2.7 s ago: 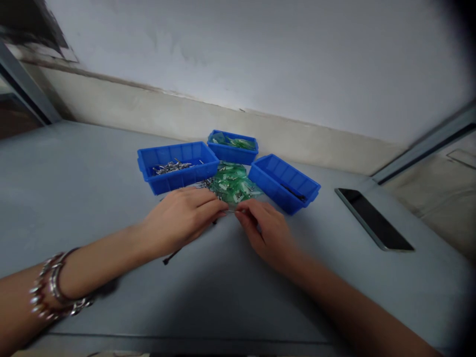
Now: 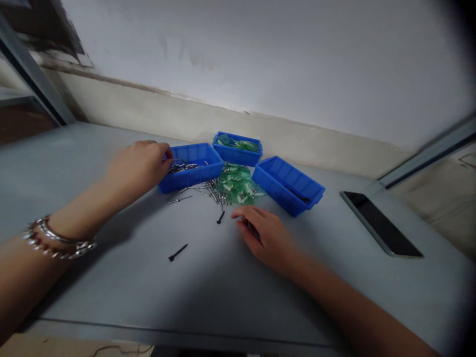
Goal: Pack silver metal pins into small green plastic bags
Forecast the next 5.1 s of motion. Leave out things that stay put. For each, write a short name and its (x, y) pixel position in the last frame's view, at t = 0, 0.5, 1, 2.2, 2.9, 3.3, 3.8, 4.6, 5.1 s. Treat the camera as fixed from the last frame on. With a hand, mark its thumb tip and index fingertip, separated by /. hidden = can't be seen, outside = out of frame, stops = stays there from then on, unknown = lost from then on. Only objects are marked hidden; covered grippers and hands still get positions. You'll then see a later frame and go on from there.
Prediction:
silver metal pin: hidden hidden hidden hidden hidden hidden hidden (209, 183) (214, 200)
left hand: (168, 159)/(166, 160) (168, 157)/(166, 161) (169, 158)/(167, 159) (169, 156)/(167, 160) (194, 164)/(193, 159) (201, 194)/(201, 193) (187, 187)/(196, 192) (195, 180)/(207, 183) (210, 197)/(214, 201)
right hand: (241, 223)/(229, 221) (241, 224)/(228, 221) (241, 223)/(228, 221) (240, 223)/(228, 222) (235, 218)/(223, 217) (228, 215)/(216, 214) (227, 216)/(217, 216) (228, 208)/(218, 206) (219, 201)/(215, 208)

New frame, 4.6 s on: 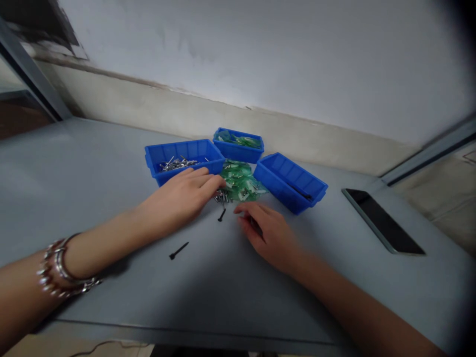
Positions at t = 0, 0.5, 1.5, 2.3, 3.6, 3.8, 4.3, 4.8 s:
silver metal pin: (222, 190) (230, 210) (231, 207) (233, 203) (233, 203) (233, 204) (232, 211) (221, 186)
left hand: (208, 188)/(220, 190) (227, 209)/(229, 211) (229, 210)/(218, 208) (224, 199)/(215, 202) (222, 196)/(218, 202) (222, 195)/(218, 202) (230, 213)/(228, 208) (218, 189)/(213, 189)
right hand: (243, 218)/(233, 215) (236, 212)/(229, 217) (243, 210)/(237, 213) (246, 206)/(240, 210) (246, 205)/(240, 208) (245, 206)/(240, 210) (239, 211)/(234, 217) (249, 216)/(240, 211)

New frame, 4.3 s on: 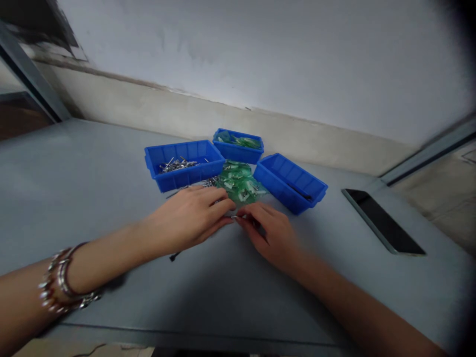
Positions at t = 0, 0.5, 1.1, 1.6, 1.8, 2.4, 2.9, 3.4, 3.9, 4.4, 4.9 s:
silver metal pin: (234, 216) (223, 190) (182, 160) hidden hidden hidden hidden hidden hidden hidden hidden
left hand: (233, 218)/(230, 212) (220, 194)/(215, 194) (184, 167)/(175, 164) (186, 170)/(175, 171) (186, 170)/(176, 170) (178, 171)/(175, 171) (218, 204)/(220, 189) (208, 202)/(212, 203) (204, 203)/(209, 207) (214, 200)/(212, 205) (221, 209)/(220, 214)
right hand: (241, 216)/(236, 222) (252, 221)/(242, 216) (263, 231)/(251, 229) (260, 233)/(248, 233) (259, 233)/(247, 232) (254, 234)/(243, 233) (245, 226)/(234, 225) (243, 228)/(232, 228) (242, 227)/(233, 228) (245, 225)/(233, 226) (246, 220)/(236, 218)

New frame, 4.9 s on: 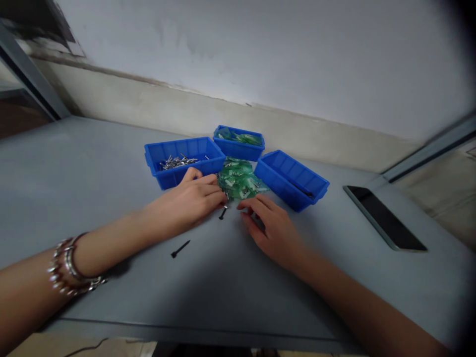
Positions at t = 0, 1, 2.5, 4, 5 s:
silver metal pin: (226, 203) (232, 212) (231, 207) (194, 166) hidden
left hand: (221, 203)/(220, 208) (231, 210)/(232, 212) (220, 203)/(222, 208) (197, 164)/(191, 162) (217, 189)/(213, 182)
right hand: (246, 213)/(236, 211) (236, 213)/(233, 219) (240, 207)/(237, 212) (251, 224)/(243, 225) (246, 220)/(237, 221)

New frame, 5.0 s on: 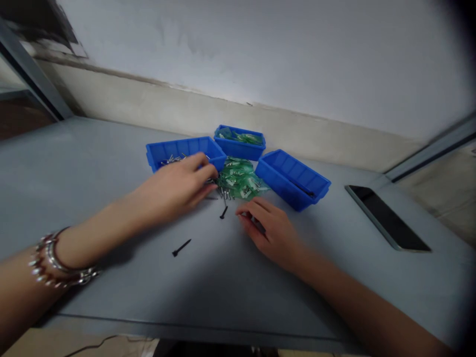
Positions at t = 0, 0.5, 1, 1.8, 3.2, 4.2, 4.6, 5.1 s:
pile of silver metal pins: (222, 191) (222, 191) (222, 191) (220, 188) (222, 203) stops
left hand: (214, 184)/(210, 178) (214, 201)/(212, 202) (207, 197)/(214, 198) (212, 196)/(217, 184) (223, 209)/(228, 196) (221, 214)/(229, 196) (220, 209)/(227, 197) (211, 201)/(220, 202)
right hand: (244, 216)/(234, 217) (244, 212)/(237, 210) (253, 207)/(244, 208) (253, 204)/(250, 189) (241, 205)/(243, 189) (239, 209)/(232, 208) (235, 209)/(229, 208) (234, 210)/(229, 206)

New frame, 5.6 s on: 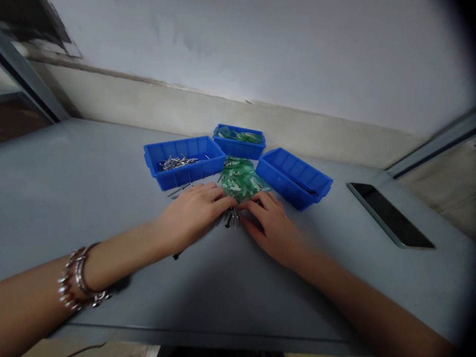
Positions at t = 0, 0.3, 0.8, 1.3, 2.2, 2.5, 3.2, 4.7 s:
black screw: hidden hidden (241, 214) (242, 210) (245, 213) (252, 205) (266, 188) hidden
left hand: (226, 207)/(232, 209) (233, 211)/(245, 206) (234, 212)/(242, 208) (236, 210)/(245, 207) (240, 218)/(245, 211) (240, 221)/(242, 218) (223, 196)/(226, 183) (202, 198)/(210, 200)
right hand: (243, 218)/(237, 213) (241, 214)/(236, 213) (243, 214)/(237, 217) (243, 210)/(238, 214) (243, 213)/(238, 219) (244, 214)/(238, 222) (271, 189)/(267, 192) (284, 186)/(280, 182)

